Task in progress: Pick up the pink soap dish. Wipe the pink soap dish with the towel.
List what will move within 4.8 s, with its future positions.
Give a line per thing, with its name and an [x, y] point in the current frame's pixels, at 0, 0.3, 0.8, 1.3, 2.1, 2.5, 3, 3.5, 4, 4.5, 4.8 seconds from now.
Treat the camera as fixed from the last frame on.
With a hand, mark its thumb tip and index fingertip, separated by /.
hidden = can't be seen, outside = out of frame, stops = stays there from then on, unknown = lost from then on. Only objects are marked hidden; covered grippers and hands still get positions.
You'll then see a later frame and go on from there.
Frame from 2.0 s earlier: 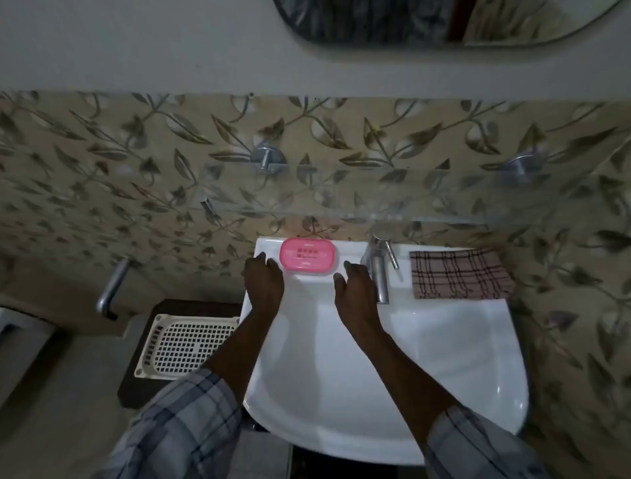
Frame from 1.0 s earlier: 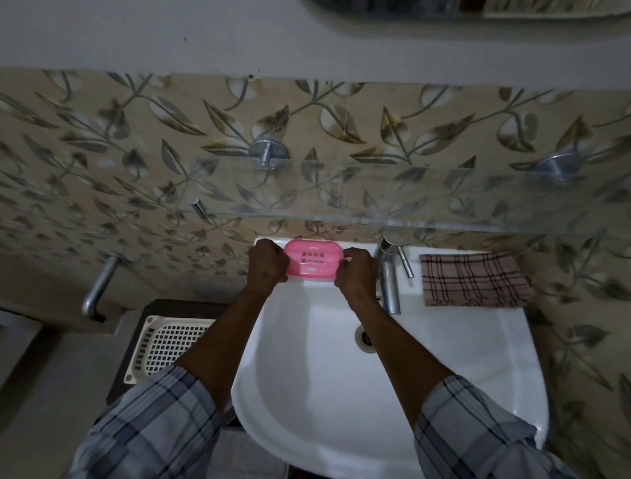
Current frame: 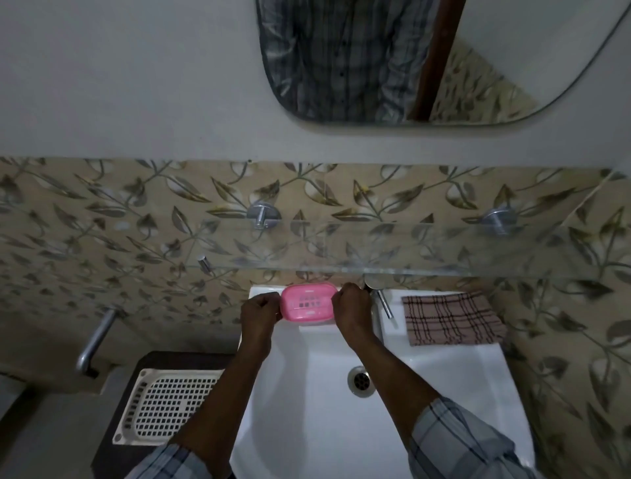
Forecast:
pink soap dish: [309, 303] [303, 296] [330, 339] [324, 329] [326, 342] [325, 357] [328, 364] [339, 372] [342, 375] [340, 371] [337, 351]
plaid towel: [453, 319] [453, 319] [453, 319] [444, 318] [372, 379] [357, 368] [347, 371] [353, 367] [356, 368] [337, 353] [347, 338]
left hand: [279, 306]/[285, 303] [274, 291]/[281, 292] [298, 333]/[317, 327] [293, 332]/[311, 324] [301, 344]/[311, 332] [312, 364]/[322, 342] [315, 334]/[350, 341] [338, 348]/[363, 353] [353, 345]/[369, 358] [345, 340]/[364, 354] [340, 328]/[355, 338]
right hand: [341, 293]/[341, 296] [338, 291]/[334, 295] [369, 327]/[362, 337] [497, 321]/[505, 318] [389, 358]/[385, 333] [354, 355]/[352, 337] [347, 366]/[344, 353] [357, 369]/[354, 338] [365, 380]/[356, 336] [352, 371]/[342, 342] [351, 348]/[351, 318]

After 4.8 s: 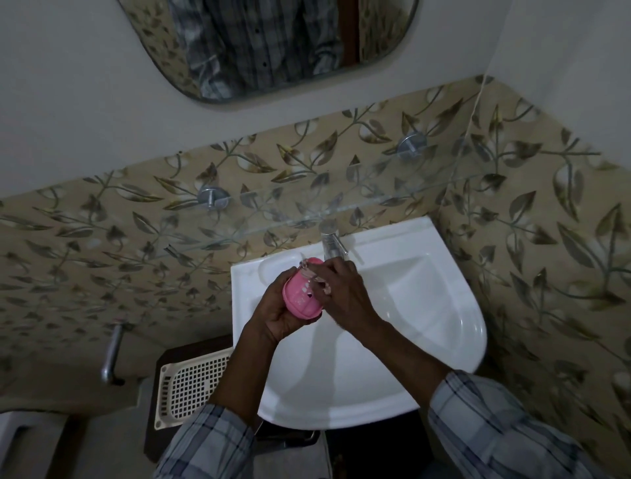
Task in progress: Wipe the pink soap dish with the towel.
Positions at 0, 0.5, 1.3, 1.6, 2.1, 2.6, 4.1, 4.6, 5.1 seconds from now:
pink soap dish: [304, 290] [304, 287] [311, 289] [300, 290] [306, 284] [303, 282] [297, 285] [302, 280] [303, 275]
plaid towel: [315, 281] [330, 271] [330, 274] [310, 294] [313, 291] [322, 294] [345, 308] [363, 306] [308, 283]
right hand: [314, 284]/[308, 261] [326, 272]/[320, 253] [326, 282]/[319, 265] [320, 287]/[303, 274] [314, 293]/[300, 277] [325, 296]/[307, 289] [334, 292]/[319, 291] [338, 265]/[325, 254] [314, 278]/[294, 268]

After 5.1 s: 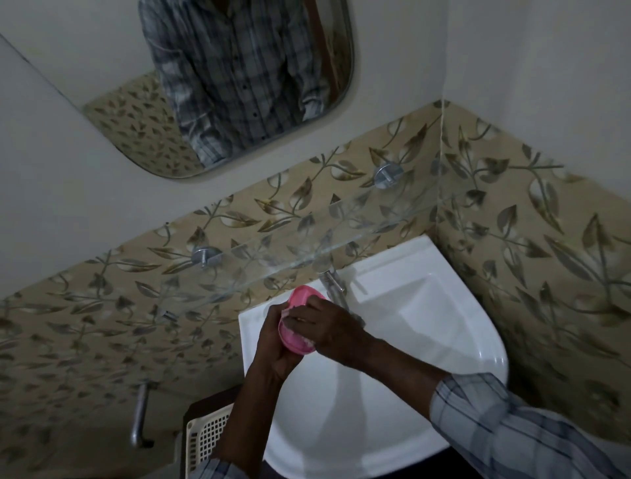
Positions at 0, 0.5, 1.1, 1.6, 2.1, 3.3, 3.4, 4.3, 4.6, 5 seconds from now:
pink soap dish: [300, 320] [294, 329] [281, 328] [292, 333] [298, 323] [300, 315] [306, 313] [288, 329] [297, 337] [298, 331]
plaid towel: [299, 333] [333, 298] [332, 305] [295, 329] [346, 386] [327, 385] [333, 380] [344, 317] [306, 323] [303, 341]
left hand: [292, 307]/[313, 311] [283, 312]/[304, 310] [268, 317]/[300, 311] [283, 317]/[307, 316] [285, 313]/[300, 310] [286, 308]/[305, 303] [286, 308]/[292, 298] [276, 314]/[311, 316] [285, 312]/[314, 312] [286, 312]/[313, 315]
right hand: [308, 324]/[287, 316] [311, 317]/[299, 309] [337, 291]/[326, 273] [313, 335]/[289, 317] [300, 334]/[312, 314] [312, 331]/[314, 344] [317, 327]/[323, 341] [334, 296]/[338, 287] [314, 323]/[293, 316] [310, 341]/[290, 332]

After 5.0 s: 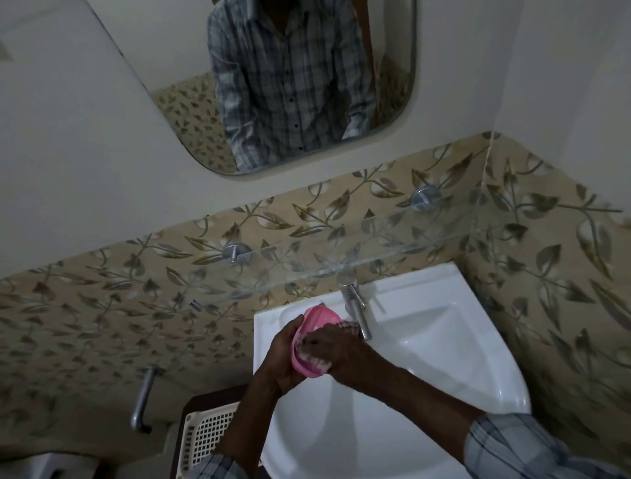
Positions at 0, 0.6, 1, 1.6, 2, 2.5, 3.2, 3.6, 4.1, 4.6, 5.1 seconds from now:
pink soap dish: [315, 340] [318, 334] [316, 332] [314, 335] [311, 337] [294, 333] [301, 339] [312, 363] [322, 340] [319, 327] [322, 334]
plaid towel: [320, 351] [351, 371] [330, 339] [353, 343] [356, 341] [363, 349] [360, 338] [378, 335] [383, 377] [382, 361] [361, 369]
left hand: [307, 319]/[331, 326] [307, 315]/[326, 316] [301, 313]/[319, 317] [306, 312]/[323, 314] [301, 315]/[318, 314] [282, 312]/[311, 318] [289, 319]/[324, 321] [305, 348]/[333, 349] [314, 319]/[344, 330] [317, 306]/[332, 311] [322, 306]/[342, 318]
right hand: [327, 352]/[309, 339] [340, 331]/[329, 322] [344, 344]/[320, 334] [340, 354]/[322, 359] [339, 354]/[320, 352] [354, 324]/[354, 312] [366, 330]/[348, 314] [413, 314]/[379, 300] [389, 334]/[376, 357] [372, 322]/[369, 323] [358, 348]/[338, 320]

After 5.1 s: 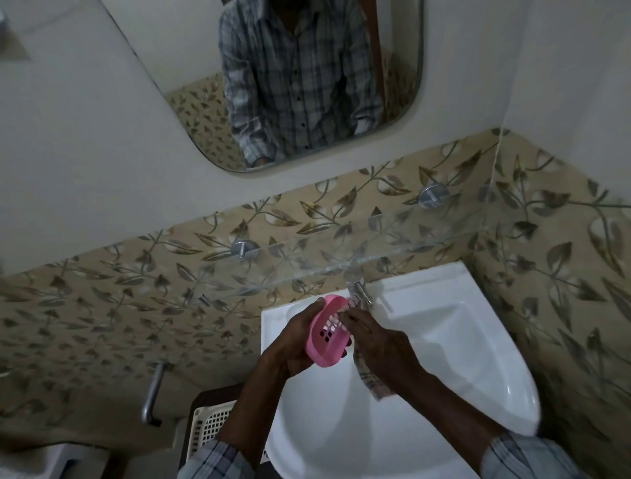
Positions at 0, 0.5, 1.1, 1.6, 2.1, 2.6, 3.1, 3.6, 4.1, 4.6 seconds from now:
pink soap dish: [328, 330] [331, 328] [328, 325] [328, 327] [322, 325] [318, 331] [315, 330] [316, 326] [308, 313] [332, 334]
plaid towel: [367, 365] [374, 383] [370, 359] [374, 301] [373, 376] [354, 342] [358, 361] [337, 327] [347, 372] [367, 340]
left hand: [328, 302]/[348, 315] [330, 302]/[348, 317] [326, 299]/[347, 315] [321, 303]/[347, 313] [314, 301]/[336, 313] [313, 302]/[328, 312] [311, 300]/[328, 314] [308, 299]/[329, 310] [323, 324]/[319, 307] [318, 305]/[345, 325]
right hand: [364, 345]/[344, 316] [354, 351]/[331, 342] [357, 344]/[329, 338] [349, 336]/[346, 314] [331, 324]/[328, 312] [358, 312]/[345, 302] [365, 308]/[358, 299] [340, 343]/[321, 339] [307, 312]/[315, 326] [342, 359]/[324, 348]

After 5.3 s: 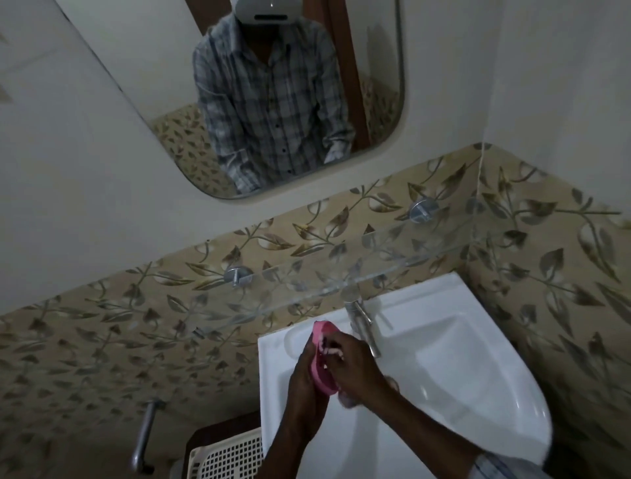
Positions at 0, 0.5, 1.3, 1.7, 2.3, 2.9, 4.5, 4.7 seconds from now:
pink soap dish: [323, 359] [338, 392] [328, 378] [326, 372] [330, 365] [319, 375] [318, 362] [308, 354]
plaid towel: [340, 365] [331, 341] [359, 419] [363, 351] [344, 346] [338, 323] [341, 330] [350, 395]
left hand: [320, 350]/[334, 344] [342, 372]/[354, 360] [337, 365]/[331, 353] [336, 376]/[344, 391] [324, 364]/[334, 370] [325, 350]/[331, 355] [315, 360]/[328, 346] [307, 350]/[308, 337]
right hand: [327, 353]/[321, 347] [341, 346]/[328, 330] [342, 357]/[335, 370] [357, 369]/[332, 340] [333, 341]/[342, 352] [322, 339]/[316, 325] [343, 335]/[332, 342] [339, 339]/[341, 353]

